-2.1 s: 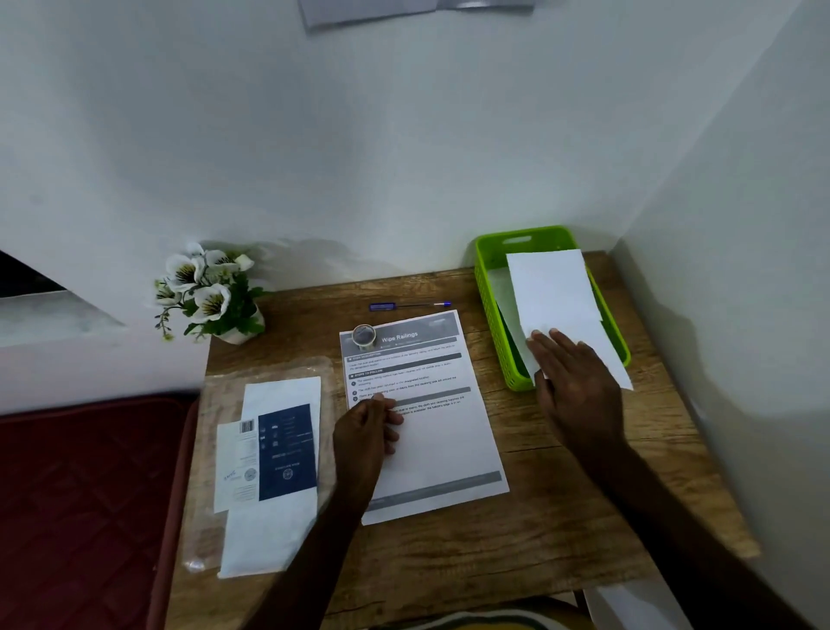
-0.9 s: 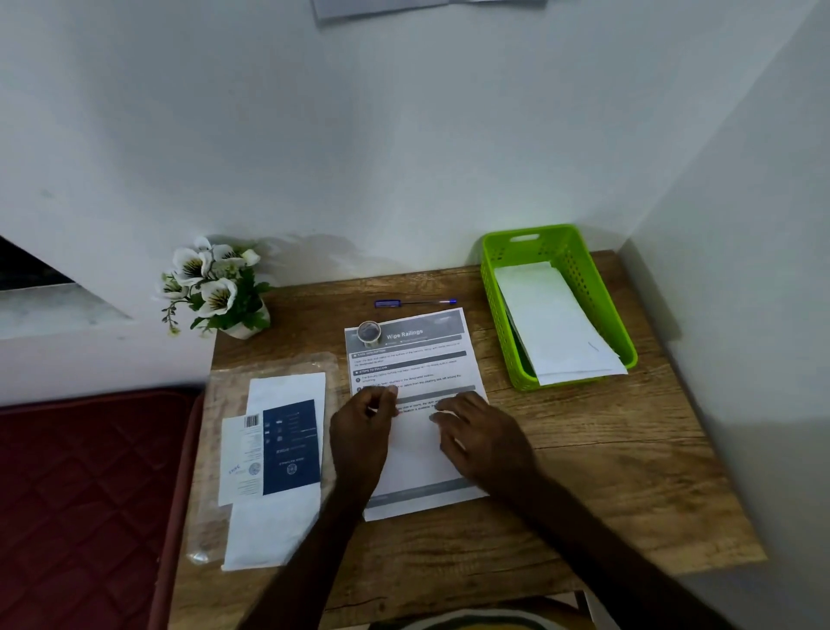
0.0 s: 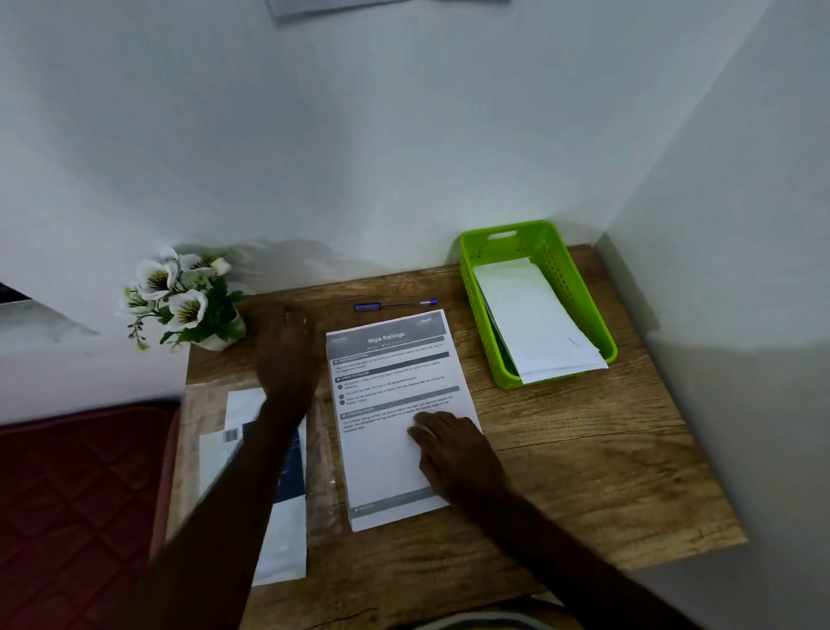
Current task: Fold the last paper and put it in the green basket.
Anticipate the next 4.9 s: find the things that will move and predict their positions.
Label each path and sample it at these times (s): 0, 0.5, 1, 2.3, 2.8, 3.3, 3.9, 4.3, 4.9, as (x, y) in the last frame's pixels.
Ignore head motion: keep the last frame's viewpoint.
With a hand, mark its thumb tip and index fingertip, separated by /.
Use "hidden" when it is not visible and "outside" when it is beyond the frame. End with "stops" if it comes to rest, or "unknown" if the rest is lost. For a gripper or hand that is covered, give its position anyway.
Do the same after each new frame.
printed paper sheet: (403, 413) (405, 412) (404, 413) (406, 419) (405, 419) (402, 394) stops
left hand: (314, 328)/(304, 326) (372, 335)/(374, 312) (374, 354)/(376, 338) (410, 453)/(409, 433) (416, 460)/(414, 439) (411, 460)/(412, 428) (394, 444)/(395, 427) stops
right hand: (428, 454)/(416, 431) (419, 465)/(415, 433) (413, 443)/(408, 411) (401, 384)/(398, 339) (399, 385)/(398, 349) (412, 354)/(407, 344) (398, 380)/(406, 364) (380, 396)/(376, 361) (407, 367)/(435, 344)

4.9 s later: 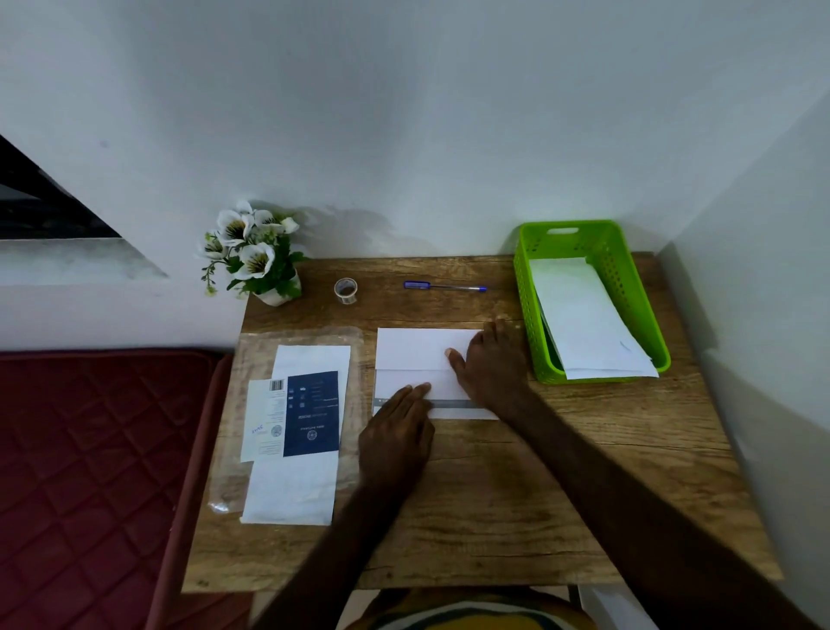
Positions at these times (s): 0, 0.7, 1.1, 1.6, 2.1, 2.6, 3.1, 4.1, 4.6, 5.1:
white envelope: (296, 459) (296, 459) (296, 459) (296, 459) (296, 459) (296, 459) (296, 459) (298, 458) (283, 465) (270, 445)
left hand: (430, 418)/(429, 396) (432, 418)/(427, 393) (427, 408)/(427, 396) (420, 380)/(412, 350) (419, 379)/(407, 348) (416, 380)/(401, 343) (411, 366)/(394, 333) (281, 391)/(285, 365) (276, 387)/(282, 361) (267, 365)/(273, 342)
right hand: (450, 347)/(479, 330) (430, 366)/(443, 332) (438, 338)/(435, 326) (443, 379)/(437, 357) (422, 378)/(418, 351) (459, 368)/(480, 331) (464, 368)/(485, 332) (310, 522)/(316, 506) (276, 512)/(281, 501) (320, 407)/(325, 403)

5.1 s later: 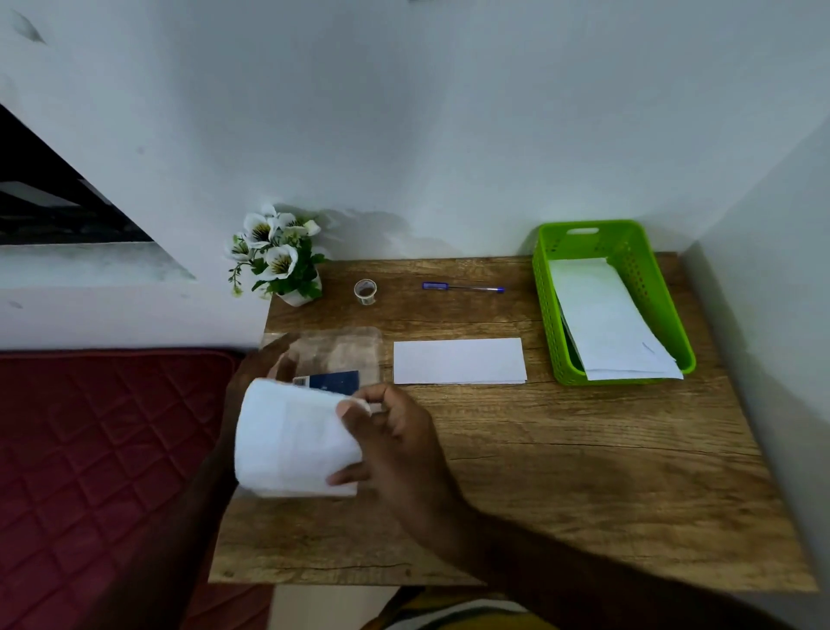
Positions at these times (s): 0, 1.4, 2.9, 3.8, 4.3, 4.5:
printed paper sheet: (459, 361) (459, 361) (468, 365) (466, 369) (483, 345) (516, 338)
white envelope: (296, 439) (360, 367) stops
left hand: (290, 364)/(295, 341) (335, 402)/(357, 379) (439, 391)/(410, 355) (438, 390)/(409, 355) (438, 393)/(408, 356) (438, 394)/(409, 363)
right hand: (343, 403)/(347, 400) (448, 376)/(453, 372) (496, 360)/(502, 380) (491, 364)/(497, 372) (523, 345)/(525, 320) (558, 336)/(556, 313)

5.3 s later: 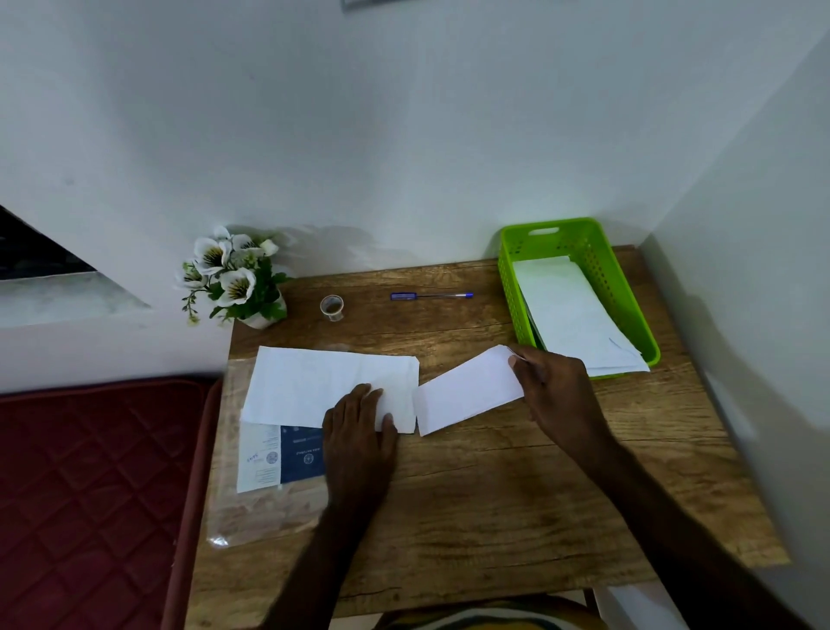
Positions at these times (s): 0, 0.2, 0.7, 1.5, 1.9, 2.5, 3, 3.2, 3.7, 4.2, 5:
printed paper sheet: (475, 387) (471, 384) (455, 374) (442, 387) (433, 390) (421, 385) (411, 387) (407, 386) hidden hidden hidden
left hand: (392, 417)/(374, 392) (410, 422)/(376, 390) (416, 430)/(373, 385) (414, 425)/(372, 375) (415, 425)/(374, 375) (415, 422)/(379, 370) (414, 424)/(383, 372) (415, 426)/(384, 372) (414, 426)/(384, 369) (396, 413)/(393, 382) (403, 422)/(397, 392)
right hand: (517, 357)/(508, 346) (515, 353)/(506, 340) (504, 347)/(497, 330) (483, 376)/(483, 378) (484, 388)/(476, 393) (446, 379)/(440, 384) (421, 378)/(417, 386) (413, 382)/(410, 387) (400, 380)/(402, 383) (422, 393)/(412, 380) (408, 390)/(404, 357)

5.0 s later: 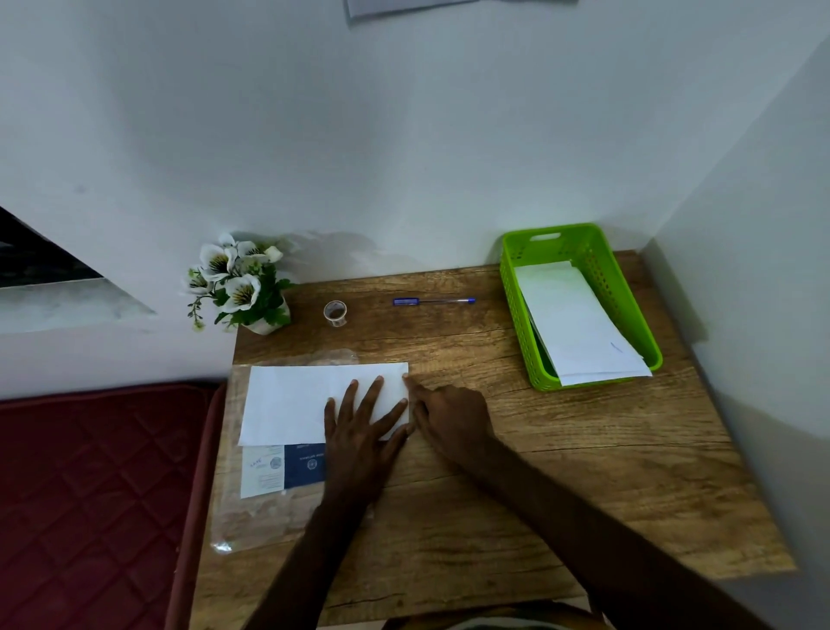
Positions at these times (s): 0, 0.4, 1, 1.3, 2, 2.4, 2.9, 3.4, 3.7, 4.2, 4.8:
small tape roll: (336, 313) (336, 313) (336, 313) (336, 313) (336, 313) (336, 313) (336, 313) (336, 313) (335, 314) (400, 340) (412, 349)
white envelope: (326, 404) (324, 403) (326, 402) (324, 407) (343, 389) (404, 401) (438, 423) stops
left hand: (406, 426)/(401, 397) (394, 422)/(402, 409) (408, 370)/(383, 355) (402, 364)/(386, 362) (406, 332)/(404, 330) (381, 313)/(380, 319) (388, 348)/(384, 351) (346, 324)/(331, 312) (335, 327)/(328, 319) (391, 345)/(401, 344) (402, 360)/(412, 353)
right hand: (411, 395)/(407, 361) (403, 385)/(406, 349) (406, 407)/(435, 360) (407, 407)/(434, 363) (419, 386)/(418, 403) (449, 321)/(443, 322) (452, 340)/(451, 342) (448, 345)/(449, 339) (451, 348)/(442, 335) (408, 350)/(414, 318) (412, 364)/(422, 328)

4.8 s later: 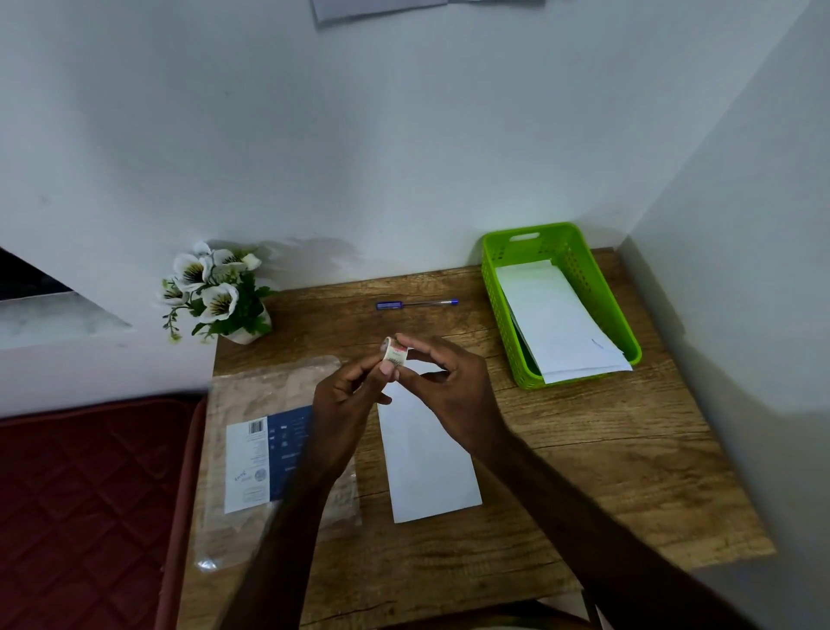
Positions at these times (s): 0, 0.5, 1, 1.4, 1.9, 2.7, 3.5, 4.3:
small tape roll: (394, 353) (398, 360) (400, 362) (405, 366) (403, 365) (405, 368) (343, 335) (335, 331)
left hand: (385, 364)/(395, 357) (385, 366)/(392, 358) (384, 367)/(395, 366) (392, 372)/(400, 361) (389, 369)/(397, 365) (389, 370)/(400, 360) (338, 337)/(338, 329) (424, 383)/(411, 367)
right hand: (395, 369)/(404, 332) (416, 354)/(409, 339) (412, 357)/(404, 353) (422, 350)/(401, 364) (415, 365)/(414, 347) (425, 356)/(424, 358) (434, 356)/(426, 363) (433, 363)/(423, 369)

